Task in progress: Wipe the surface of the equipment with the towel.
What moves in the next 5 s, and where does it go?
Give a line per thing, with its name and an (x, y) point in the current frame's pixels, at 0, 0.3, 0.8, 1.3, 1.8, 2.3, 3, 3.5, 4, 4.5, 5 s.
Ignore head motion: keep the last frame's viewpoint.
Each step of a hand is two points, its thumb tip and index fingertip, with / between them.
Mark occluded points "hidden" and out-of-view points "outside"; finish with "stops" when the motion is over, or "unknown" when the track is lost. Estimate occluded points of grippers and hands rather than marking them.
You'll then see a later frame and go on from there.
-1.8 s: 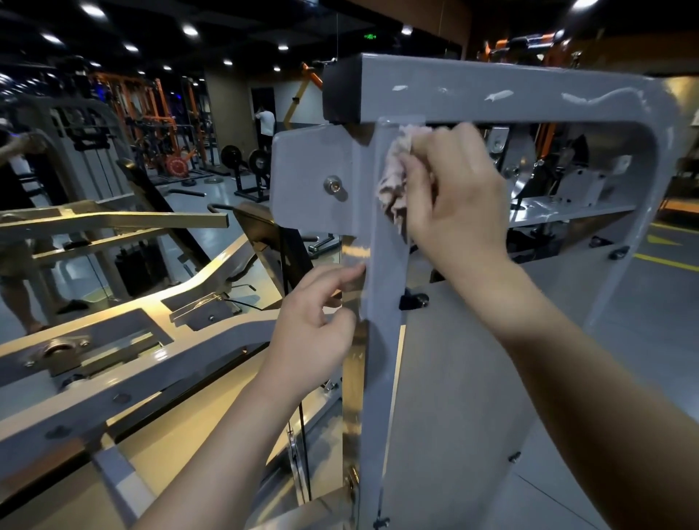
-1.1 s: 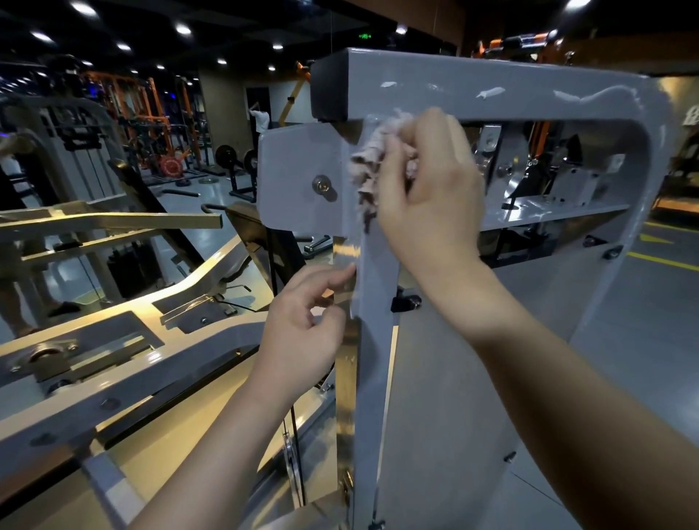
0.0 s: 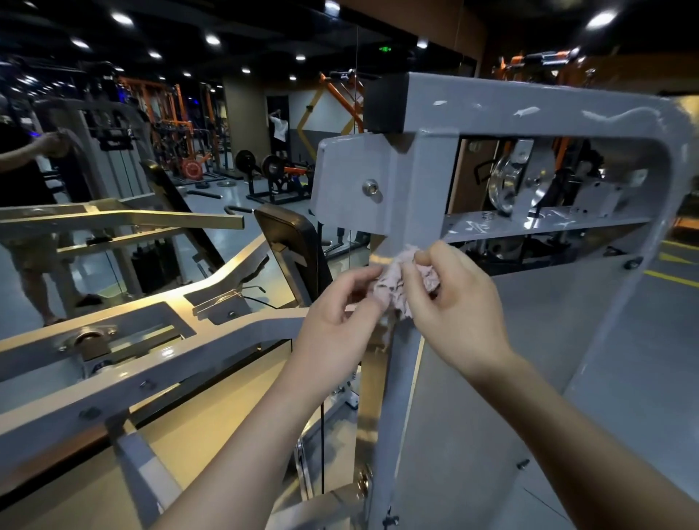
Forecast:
small pale pink towel: (399, 282) (377, 304) (365, 357) (396, 356) (407, 352) (401, 361) (431, 190) (411, 208) (406, 236) (396, 277) (388, 307)
left hand: (380, 293)/(390, 269) (352, 288)/(367, 290) (350, 289)/(374, 309) (372, 335)/(352, 301) (380, 340)/(372, 354) (382, 324)/(377, 335) (384, 292)/(396, 276) (388, 302)/(399, 266) (387, 310)/(396, 269) (362, 313)/(388, 288) (342, 335)/(357, 322)
right hand: (409, 267)/(424, 282) (397, 289)/(389, 288) (366, 329)/(372, 306) (411, 288)/(414, 299) (419, 324)/(423, 329) (392, 336)/(412, 339) (432, 225)/(426, 201) (438, 213)/(428, 194) (441, 232)/(424, 225) (429, 279)/(411, 272) (416, 307)/(404, 306)

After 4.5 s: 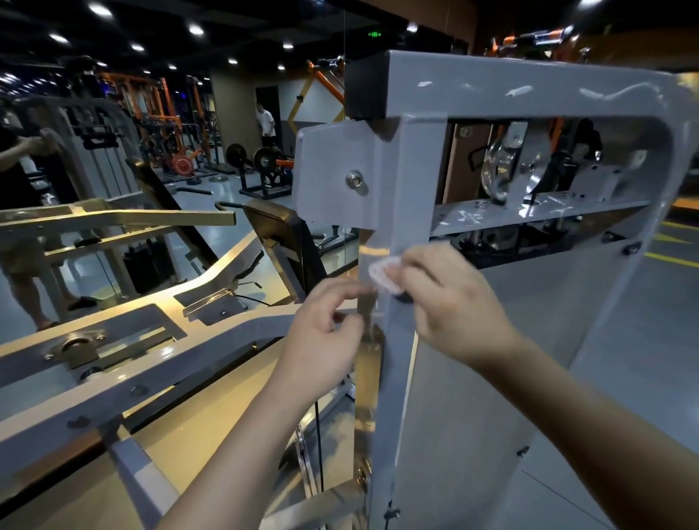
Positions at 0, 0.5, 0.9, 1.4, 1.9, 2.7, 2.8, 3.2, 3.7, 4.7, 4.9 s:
small pale pink towel: (387, 273) (379, 305) (382, 396) (381, 419) (382, 370) (378, 289) (368, 310) (369, 320) (366, 317) (362, 258) (369, 267)
left hand: (352, 313)/(378, 286) (332, 336)/(347, 322) (333, 372)/(351, 360) (341, 399)/(352, 393) (396, 402)/(382, 352) (377, 314)/(372, 279) (370, 333)/(365, 297) (371, 331)/(361, 297) (361, 326)/(375, 319) (351, 278)/(353, 245) (365, 296)/(366, 252)
right hand: (421, 274)/(402, 267) (408, 304)/(396, 303) (403, 401)/(389, 393) (401, 436)/(385, 423) (391, 356)/(381, 361) (414, 293)/(426, 278) (412, 289)/(427, 260) (418, 286)/(432, 251) (421, 287)/(432, 259) stops

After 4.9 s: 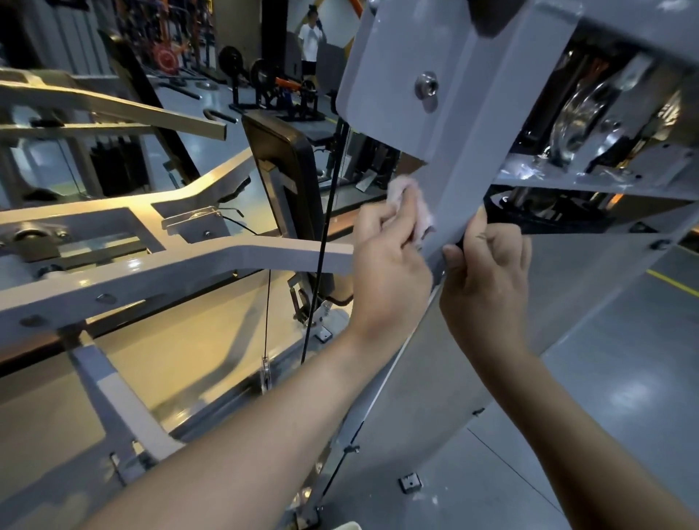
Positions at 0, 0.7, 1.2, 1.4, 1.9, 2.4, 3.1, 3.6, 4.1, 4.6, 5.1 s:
small pale pink towel: (411, 208) (391, 263) (362, 316) (375, 281) (392, 292) (385, 272) (409, 183) (384, 280) (368, 329) (362, 333) (356, 305)
left hand: (398, 240)/(411, 188) (389, 290)/(394, 261) (361, 343)/(368, 322) (376, 299)/(388, 296) (401, 308)/(411, 308) (379, 311)/(380, 255) (388, 203)/(406, 169) (376, 303)/(383, 261) (365, 351)/(376, 324) (360, 364)/(359, 322) (354, 335)/(356, 295)
right hand: (462, 242)/(481, 212) (450, 279)/(477, 232) (442, 284)/(473, 238) (440, 279)/(473, 236) (438, 276)/(472, 234) (438, 276)/(470, 234) (437, 276)/(470, 233) (438, 282)/(471, 235) (434, 323)/(455, 274) (401, 333)/(411, 308) (388, 337)/(412, 304)

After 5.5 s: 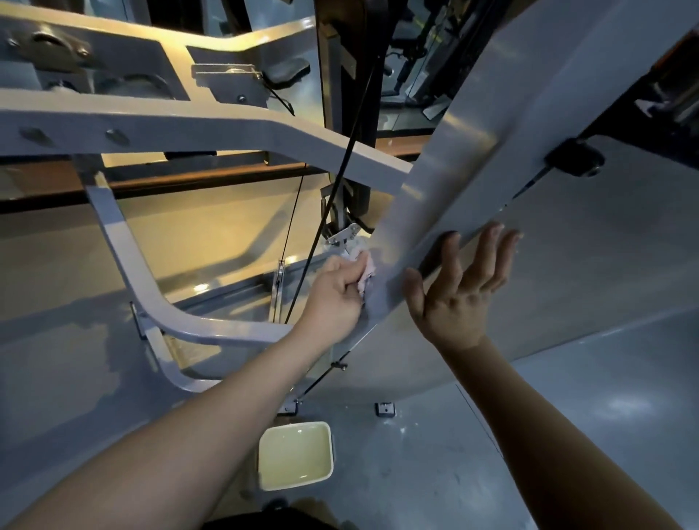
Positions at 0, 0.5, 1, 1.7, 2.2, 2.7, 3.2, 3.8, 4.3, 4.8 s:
small pale pink towel: (362, 266) (378, 265) (347, 283) (349, 291) (375, 263) (393, 240) (375, 260) (342, 305) (361, 292) (484, 129)
left hand: (349, 282)/(369, 260) (359, 299)/(372, 251) (343, 298)/(351, 282) (348, 293)/(359, 293) (358, 289)/(371, 261) (381, 272)/(392, 242) (364, 291)/(372, 252) (338, 316)/(341, 323) (346, 316)/(349, 320) (435, 188)/(478, 104)
right hand: (412, 263)/(459, 224) (416, 263)/(460, 224) (418, 263)/(458, 229) (417, 263)/(456, 230) (411, 268)/(445, 235) (412, 270)/(453, 232) (414, 272)/(450, 233) (413, 271)/(451, 234) (422, 280)/(445, 239) (445, 289)/(452, 249)

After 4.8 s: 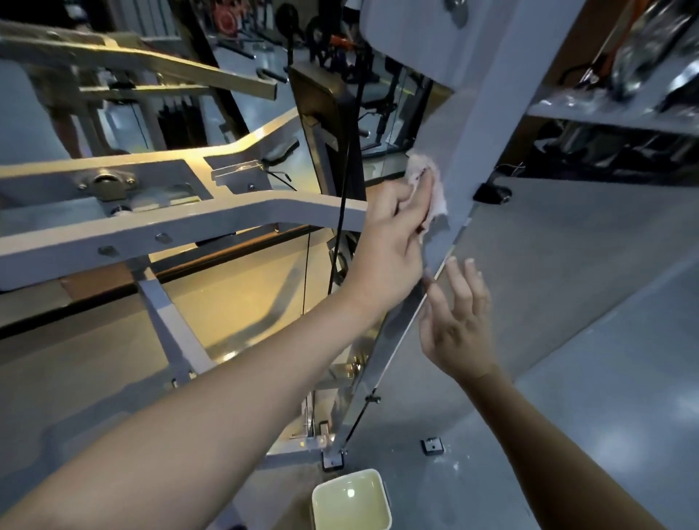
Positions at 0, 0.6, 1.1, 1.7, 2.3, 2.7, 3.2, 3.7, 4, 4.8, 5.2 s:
small pale pink towel: (426, 188) (393, 268) (408, 332) (495, 270) (476, 275) (439, 327) (396, 332) (481, 318) (534, 289) (586, 245) (511, 241)
left hand: (404, 231)/(418, 173) (385, 286)/(398, 255) (397, 329)/(415, 322) (398, 295)/(403, 279) (421, 302)/(425, 270) (423, 327)/(427, 311) (365, 309)/(377, 322) (461, 278)/(461, 304) (505, 271)/(504, 263) (580, 200)/(571, 228) (500, 184)/(492, 227)
right hand: (438, 303)/(433, 271) (451, 312)/(434, 270) (409, 340)/(414, 302) (514, 283)/(515, 262) (488, 284)/(482, 270) (443, 314)/(456, 312) (418, 329)/(418, 339) (510, 300)/(504, 307) (563, 288)/(567, 313) (627, 195)/(629, 179) (568, 225)/(554, 246)

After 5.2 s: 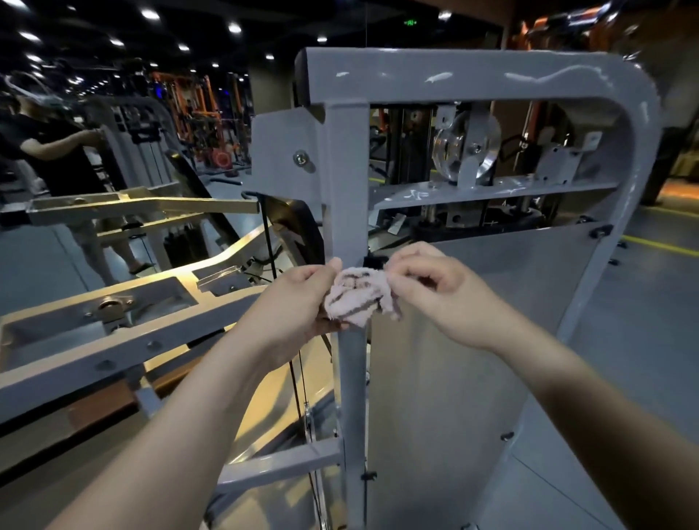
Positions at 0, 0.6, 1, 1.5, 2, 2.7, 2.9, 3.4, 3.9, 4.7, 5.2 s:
small pale pink towel: (359, 295) (387, 325) (435, 332) (444, 319) (441, 286) (392, 184) (380, 127) (341, 85) (352, 74) (354, 59) (355, 64)
left hand: (342, 260)/(359, 287) (373, 288)/(382, 306) (415, 307)/(407, 319) (420, 305)/(432, 281) (417, 258)/(406, 260) (299, 122)/(303, 117) (281, 45)/(285, 59) (282, 58)/(293, 58) (281, 60)/(288, 52) (280, 63)/(285, 50) (283, 67)/(285, 51)
right hand: (382, 278)/(379, 293) (395, 324)/(404, 322) (444, 281)/(429, 290) (458, 267)/(454, 292) (454, 263)/(426, 262) (398, 165)/(397, 145) (384, 117)/(377, 85) (362, 104)/(342, 61) (367, 98)/(354, 60) (366, 86)/(353, 47) (363, 76)/(357, 60)

